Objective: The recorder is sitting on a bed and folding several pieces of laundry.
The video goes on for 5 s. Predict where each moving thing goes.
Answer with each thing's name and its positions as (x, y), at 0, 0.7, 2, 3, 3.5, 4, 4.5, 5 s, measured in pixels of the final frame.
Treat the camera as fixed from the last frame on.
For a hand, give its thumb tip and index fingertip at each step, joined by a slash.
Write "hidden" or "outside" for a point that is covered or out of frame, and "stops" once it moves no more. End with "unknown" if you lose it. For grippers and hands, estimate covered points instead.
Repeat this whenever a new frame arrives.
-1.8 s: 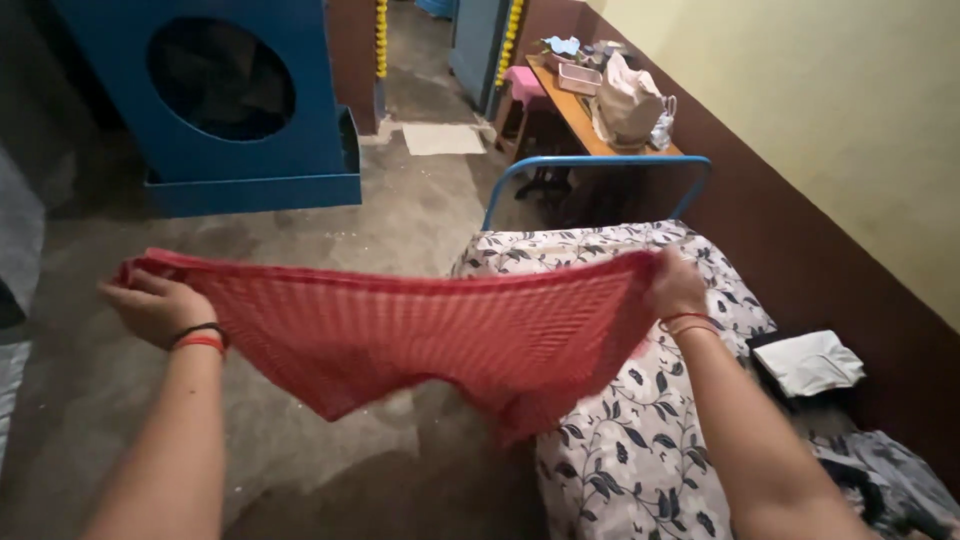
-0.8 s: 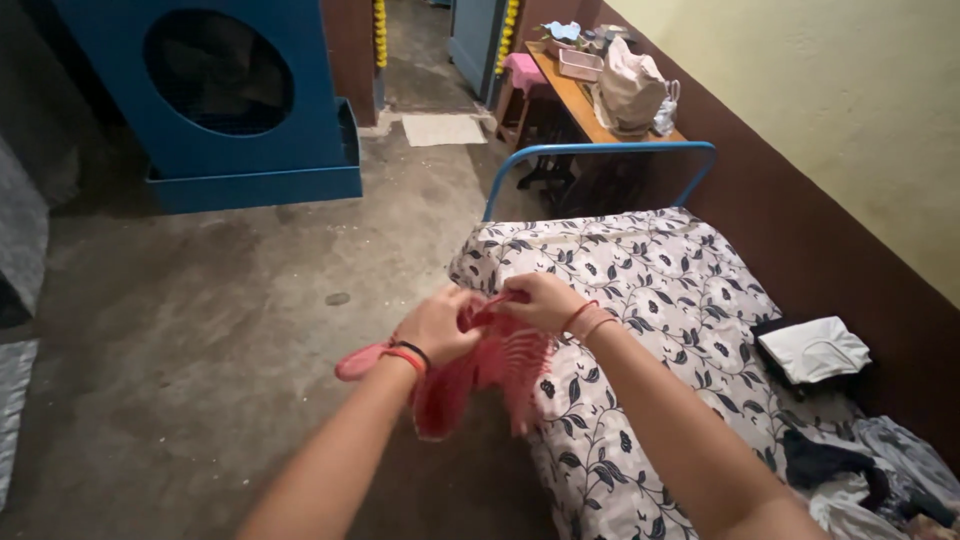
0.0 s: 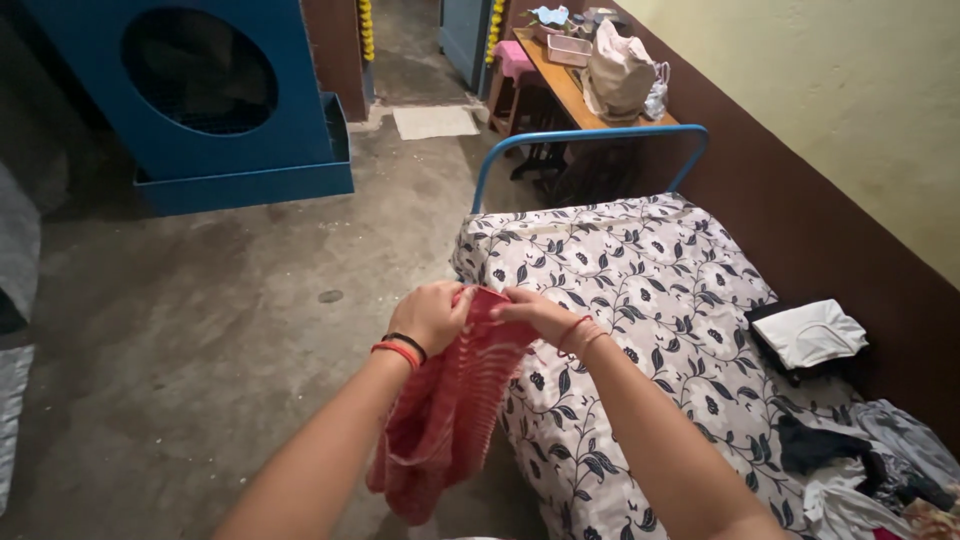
red and white checked towel: (447, 402) (457, 372) (445, 386) (463, 392) (487, 409) (482, 392) (450, 396) (441, 369)
left hand: (470, 290)/(463, 300) (468, 314)/(455, 288) (456, 311)/(446, 295) (338, 347)/(334, 353) (485, 383)/(462, 365) (478, 370)/(462, 353) (439, 352)/(431, 342) (438, 352)/(445, 337)
right hand: (498, 315)/(495, 310) (497, 319)/(491, 292) (480, 321)/(482, 314) (559, 348)/(558, 345) (492, 377)/(486, 365) (484, 369)/(472, 363) (468, 348)/(459, 342) (494, 302)/(454, 290)

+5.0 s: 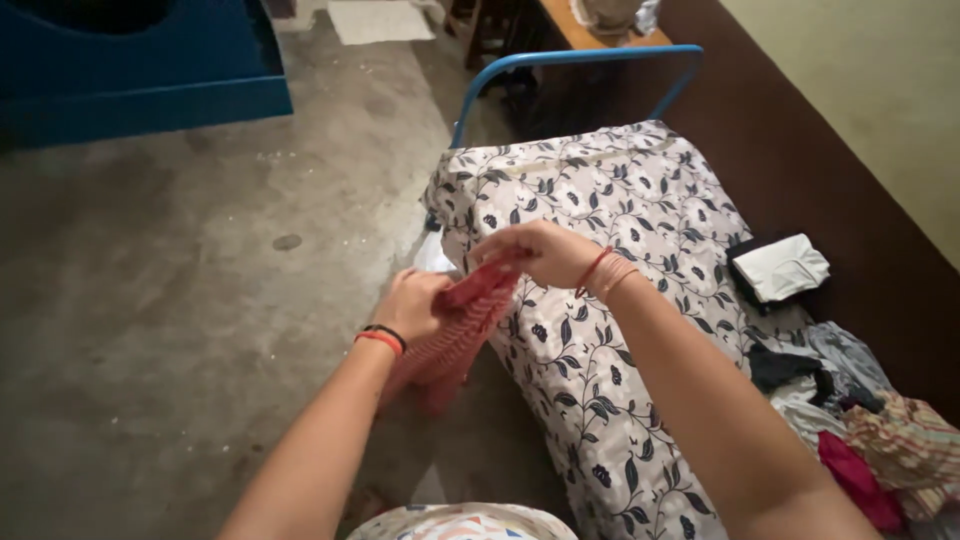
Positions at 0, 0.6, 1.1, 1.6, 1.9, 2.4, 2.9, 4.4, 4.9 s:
red and white checked towel: (458, 333) (485, 294) (517, 287) (467, 276) (438, 260) (446, 271) (455, 286) (496, 275) (492, 288)
left hand: (447, 312)/(454, 295) (393, 305)/(400, 288) (384, 210)/(386, 199) (309, 203)/(315, 189) (269, 220)/(278, 205) (283, 202)/(289, 202) (332, 219)/(330, 217) (487, 219)/(469, 218) (486, 226)/(477, 215)
right hand: (517, 265)/(474, 254) (638, 187)/(624, 168) (688, 238)/(663, 226) (635, 201)/(613, 188) (591, 188)/(581, 180) (567, 246)/(554, 238) (579, 218)/(563, 229) (505, 221)/(492, 219) (496, 260)/(488, 216)

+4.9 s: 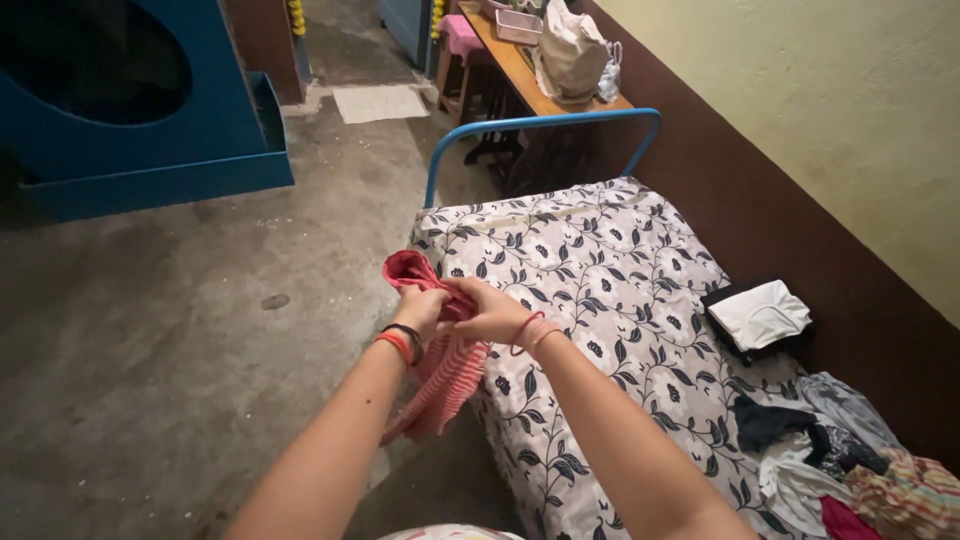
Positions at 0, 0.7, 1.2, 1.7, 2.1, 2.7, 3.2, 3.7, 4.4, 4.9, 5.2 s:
red and white checked towel: (447, 357) (433, 356) (436, 300) (428, 296) (432, 295) (445, 296) (454, 299) (527, 289) (533, 336) (551, 335) (589, 336)
left hand: (444, 293)/(437, 283) (443, 309)/(430, 292) (402, 315)/(398, 304) (380, 319)/(382, 309) (398, 325)/(387, 313) (409, 327)/(404, 315) (368, 321)/(369, 319) (526, 309)/(545, 298) (477, 261)/(488, 288) (500, 235)/(505, 236) (538, 269)/(539, 257)
right hand: (442, 332)/(437, 286) (471, 274)/(475, 262) (510, 199)/(521, 149) (517, 193)/(543, 150) (511, 194)/(539, 153) (541, 193)/(568, 153) (591, 224)/(614, 202) (583, 281)/(556, 271) (601, 279)/(565, 275) (675, 253)/(625, 250) (675, 286)/(642, 271)

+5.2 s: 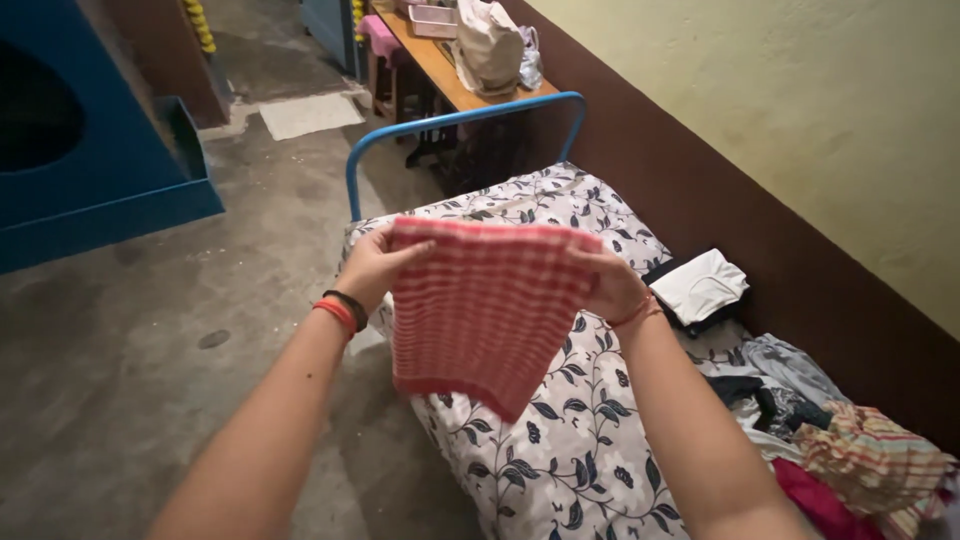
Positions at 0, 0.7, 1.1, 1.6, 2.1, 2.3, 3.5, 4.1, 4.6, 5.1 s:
red and white checked towel: (487, 312) (525, 299) (521, 244) (554, 155) (540, 241) (540, 262) (540, 320) (534, 306) (539, 287) (530, 316)
left hand: (432, 251)/(436, 239) (483, 245)/(480, 231) (491, 194)/(487, 194) (515, 130)/(510, 132) (503, 271)/(491, 275) (501, 306)/(488, 311) (529, 291)/(512, 287) (516, 275)/(510, 261) (514, 244)/(502, 227) (514, 315)/(502, 292)
right hand: (560, 253)/(531, 242) (583, 245)/(567, 240) (589, 198)/(574, 200) (609, 134)/(598, 132) (587, 294)/(579, 290) (584, 327)/(576, 325) (560, 300)/(554, 278) (554, 299)/(563, 298) (556, 260)/(553, 259) (544, 316)/(547, 298)

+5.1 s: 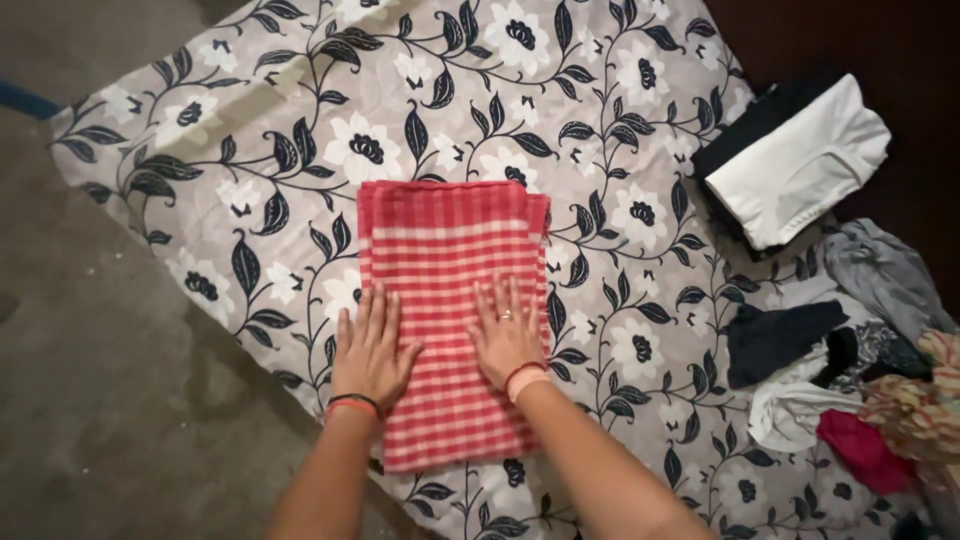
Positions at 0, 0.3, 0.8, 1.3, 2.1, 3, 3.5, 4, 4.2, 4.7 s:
left hand: (419, 343)/(390, 295) (439, 428)/(437, 380) (446, 492)/(427, 436) (444, 422)/(416, 373) (549, 535)/(512, 500) outside outside/(446, 520) outside outside outside/(501, 527)
right hand: (473, 329)/(476, 285) (479, 398)/(478, 356) (474, 412)/(473, 371) (450, 353)/(450, 325) (516, 394)/(489, 371) outside/(480, 523) (512, 455)/(466, 436) (588, 536)/(524, 523) outside/(591, 528) (506, 460)/(475, 439)

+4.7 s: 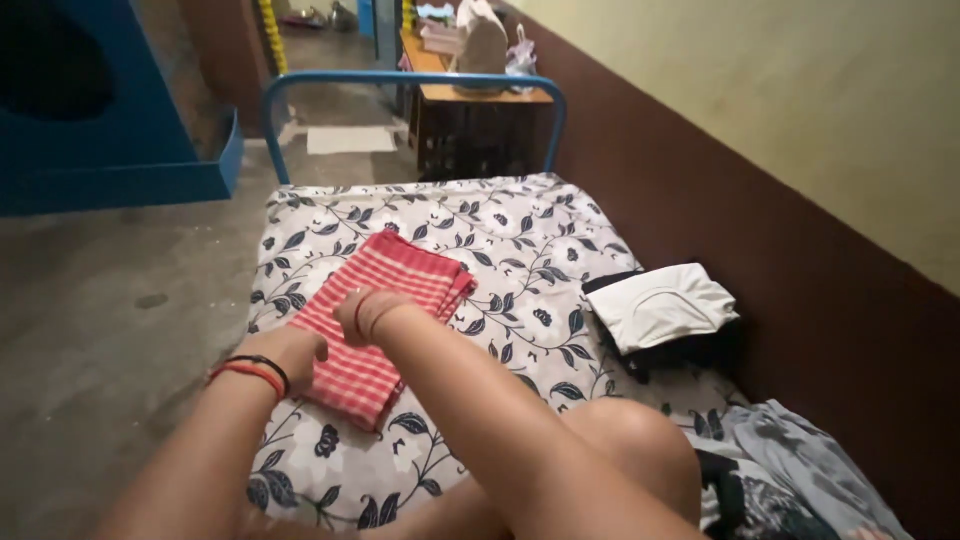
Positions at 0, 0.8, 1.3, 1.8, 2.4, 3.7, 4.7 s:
red and white checked towel: (375, 322) (375, 322) (375, 322) (375, 322) (382, 344) (386, 330) (390, 328)
left hand: (300, 371)/(324, 355) (370, 381)/(369, 376) (300, 382)/(328, 348) (323, 375)/(339, 360) (360, 411)/(374, 400) (349, 333)/(342, 317) (370, 412)/(395, 356)
right hand: (358, 331)/(351, 324) (373, 421)/(375, 386) (354, 443)/(344, 378) (366, 407)/(350, 374) (461, 401)/(456, 407) (440, 343)/(452, 306) (419, 400)/(401, 348)

